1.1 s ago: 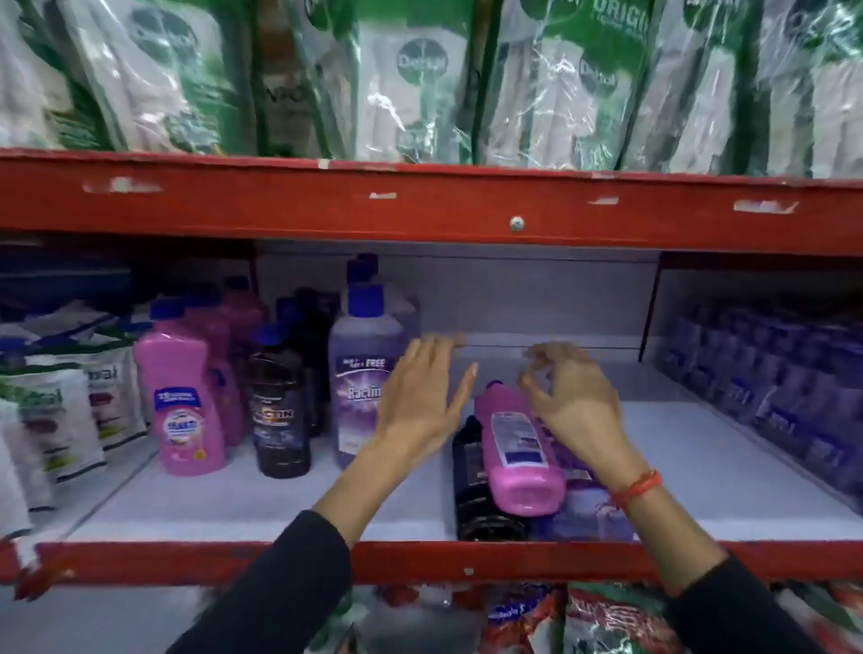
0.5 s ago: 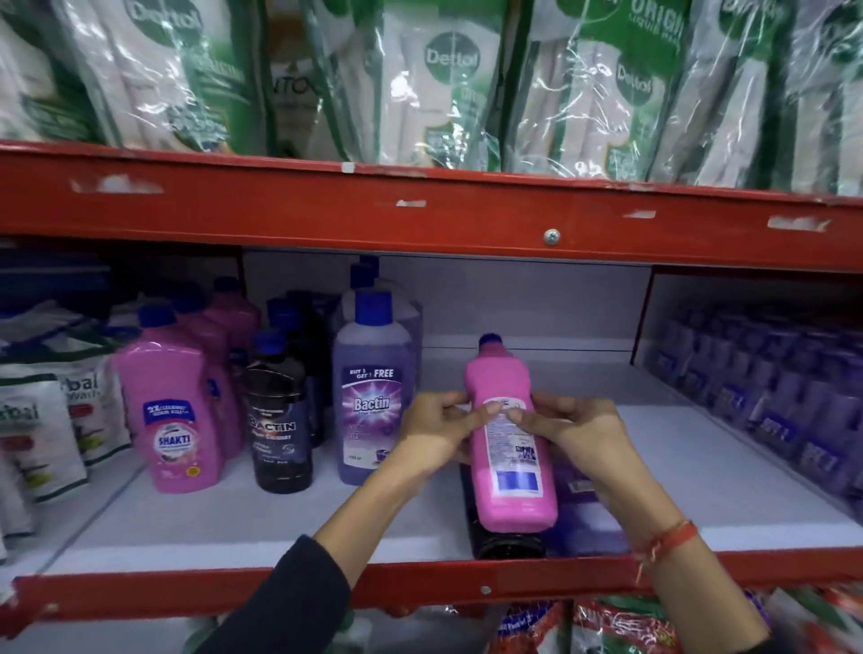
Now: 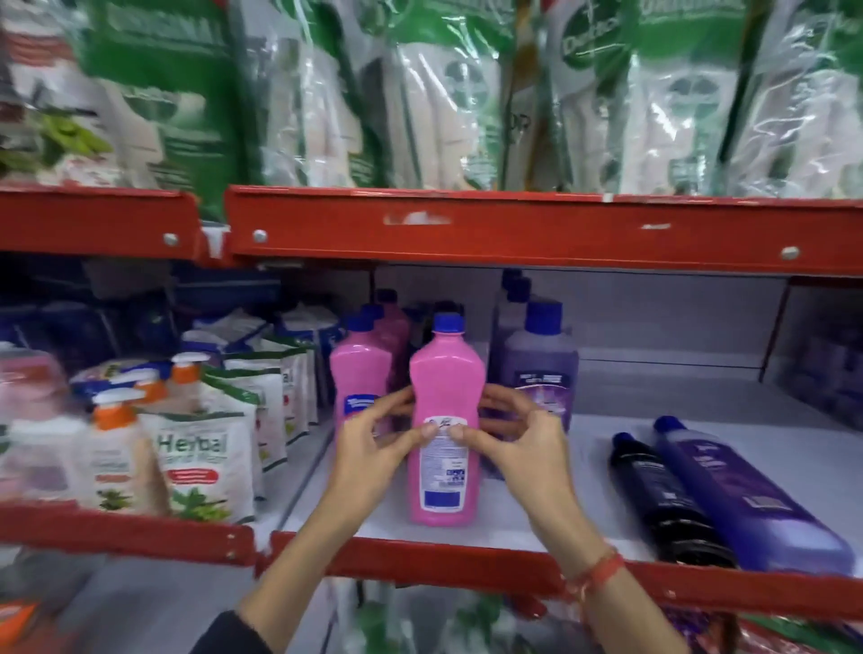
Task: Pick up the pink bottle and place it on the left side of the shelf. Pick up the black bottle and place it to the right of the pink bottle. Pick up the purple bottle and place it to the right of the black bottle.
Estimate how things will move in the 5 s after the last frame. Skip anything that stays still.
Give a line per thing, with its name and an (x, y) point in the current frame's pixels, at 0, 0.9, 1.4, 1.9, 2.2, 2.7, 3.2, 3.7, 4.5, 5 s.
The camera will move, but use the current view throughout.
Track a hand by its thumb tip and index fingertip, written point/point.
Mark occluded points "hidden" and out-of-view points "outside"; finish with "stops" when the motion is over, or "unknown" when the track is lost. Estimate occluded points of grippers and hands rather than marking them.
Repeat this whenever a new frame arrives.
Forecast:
pink bottle with blue cap: (446, 422) (359, 428) (352, 420) stops
black bottle with blue cap: (666, 502) (666, 502) (666, 502) (666, 502) (667, 499) (601, 451) (466, 443) (449, 448) (445, 437) (445, 437)
purple bottle with blue cap: (748, 499) (748, 499) (748, 499) (748, 499) (748, 499) (748, 499) (748, 499) (748, 499) (748, 499) (727, 492)
left hand: (434, 431)/(424, 392) (357, 475)/(337, 415) (341, 468)/(318, 410) (533, 446)/(532, 434) (661, 473)/(625, 499) (585, 464)/(576, 435) (463, 472)/(441, 430) (459, 489)/(415, 415) (571, 458)/(569, 433) (768, 465)/(694, 479)
right hand: (452, 436)/(475, 394) (367, 485)/(375, 441) (361, 463)/(375, 415) (617, 455)/(605, 444) (686, 490)/(665, 469) (605, 474)/(612, 415) (477, 473)/(496, 432) (454, 508)/(451, 449) (673, 439)/(667, 424) (727, 459)/(719, 457)

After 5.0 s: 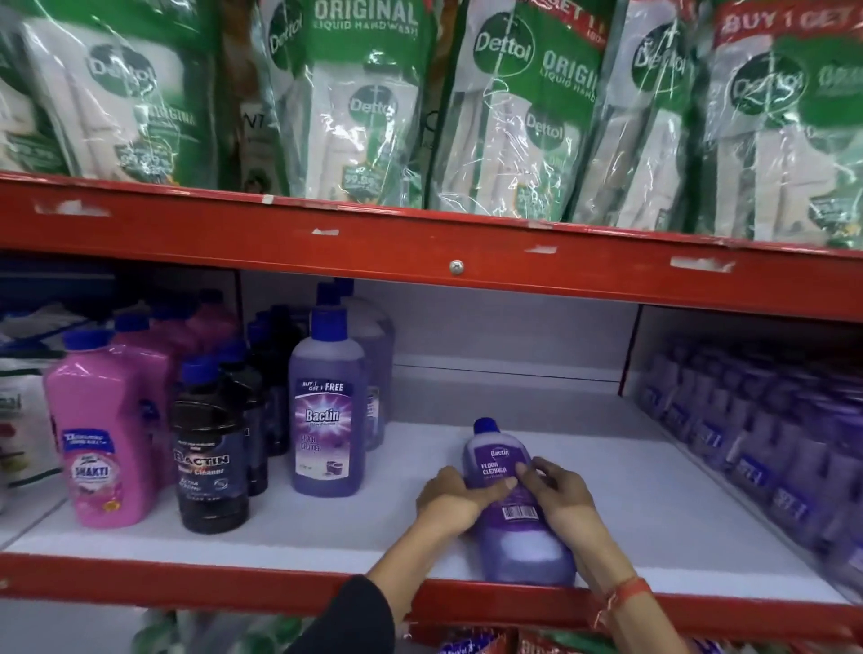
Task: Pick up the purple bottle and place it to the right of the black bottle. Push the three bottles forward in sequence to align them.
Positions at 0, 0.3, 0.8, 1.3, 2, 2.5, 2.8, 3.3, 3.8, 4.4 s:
pink bottle with blue cap: (100, 432) (100, 432) (100, 432) (100, 432) (100, 432) (83, 431) (52, 453) (27, 458) stops
black bottle with blue cap: (209, 449) (209, 449) (209, 449) (209, 449) (209, 449) (209, 449) (209, 449) (209, 449) (204, 452) (195, 470)
purple bottle with blue cap: (512, 503) (432, 446) (328, 442) (329, 449) (316, 434) stops
left hand: (527, 477)/(487, 491) (437, 466)/(393, 419) (305, 454)/(293, 430) (324, 518)/(297, 427) (251, 503)/(248, 455) outside/(28, 385) outside outside (71, 480)/(134, 417) (18, 528)/(108, 456)
right hand: (518, 470)/(522, 469) (451, 444)/(473, 398) (347, 459)/(370, 419) (320, 482)/(334, 440) (328, 482)/(361, 424) (20, 444)/(83, 390) (30, 465)/(83, 411) (81, 478)/(126, 425) (159, 461)/(184, 416) (159, 509)/(202, 444)

